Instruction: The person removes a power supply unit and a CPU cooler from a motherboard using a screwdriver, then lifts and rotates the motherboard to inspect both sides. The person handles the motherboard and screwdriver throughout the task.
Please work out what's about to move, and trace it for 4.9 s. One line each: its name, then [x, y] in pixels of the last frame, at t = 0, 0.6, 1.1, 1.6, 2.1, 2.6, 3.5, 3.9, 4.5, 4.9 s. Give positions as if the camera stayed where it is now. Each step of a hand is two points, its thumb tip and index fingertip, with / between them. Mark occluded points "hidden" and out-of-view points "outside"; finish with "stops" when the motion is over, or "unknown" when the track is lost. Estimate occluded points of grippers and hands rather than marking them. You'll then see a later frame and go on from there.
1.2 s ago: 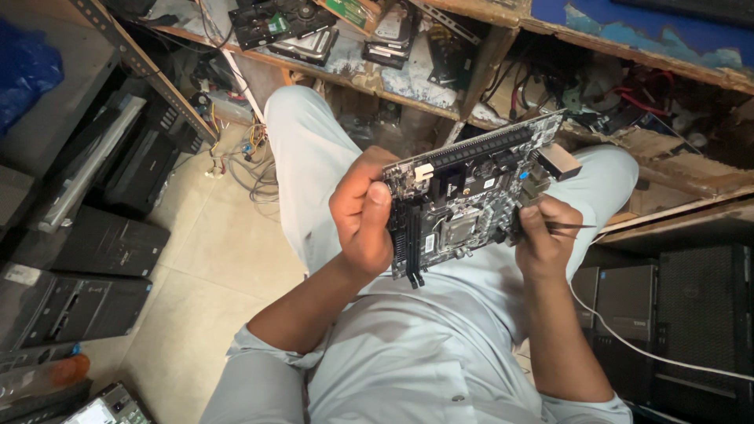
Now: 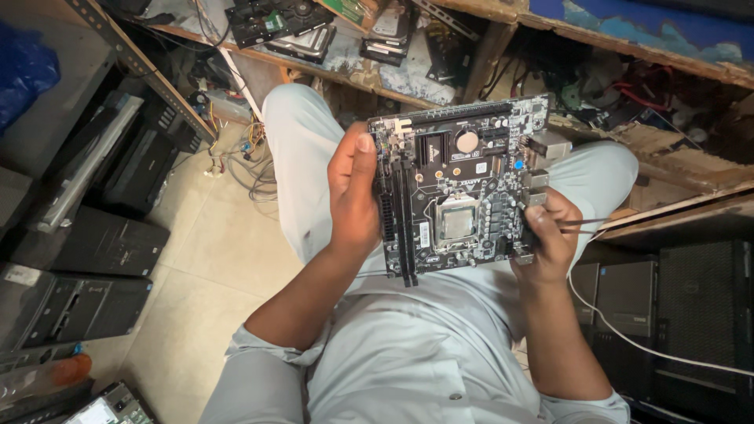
black motherboard: [457, 191] [449, 194] [449, 190] [451, 190] [453, 196] [450, 196] [492, 163] [459, 162] [456, 162] [444, 178]
metal tweezers: [573, 226] [567, 208] [571, 215] [573, 224] [576, 234] [572, 237] hidden hidden hidden hidden
left hand: [364, 138]/[394, 144] [358, 131]/[384, 138] [353, 128]/[379, 137] [352, 126]/[382, 135] [358, 126]/[390, 133] [356, 126]/[386, 133] [439, 205]/[396, 93] [470, 249]/[387, 104] [478, 245]/[389, 98] [457, 228]/[402, 100]
right hand: [535, 210]/[519, 198] [528, 196]/[505, 190] [533, 199]/[505, 196] [538, 207]/[510, 206] [538, 217]/[511, 213] [534, 224]/[510, 210] [538, 219]/[538, 219] [480, 229]/[495, 222] [477, 229]/[490, 224] [448, 226]/[465, 223]

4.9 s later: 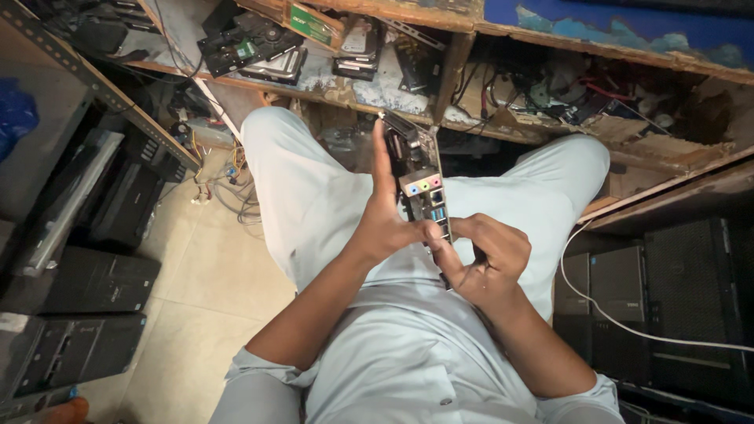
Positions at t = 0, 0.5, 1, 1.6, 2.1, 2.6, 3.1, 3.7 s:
black motherboard: [421, 188] [424, 208] [430, 220] [441, 227] [440, 226] [440, 228] [443, 190] [430, 211]
metal tweezers: hidden [467, 249] [482, 194] [473, 191] [470, 191] [464, 195] [462, 198] [461, 202]
left hand: [439, 232]/[375, 127] [360, 195]/[436, 190] [356, 196]/[433, 187] [368, 204]/[448, 204] [365, 202]/[449, 198] [366, 205]/[455, 197] [455, 262]/[403, 138] [408, 261]/[423, 147]
right hand: [430, 232]/[445, 226] [419, 250]/[465, 207] [472, 201]/[487, 184] [491, 198]/[482, 182] [485, 199]/[480, 182] [482, 202]/[475, 186] [488, 201]/[489, 182] [462, 212]/[463, 196]

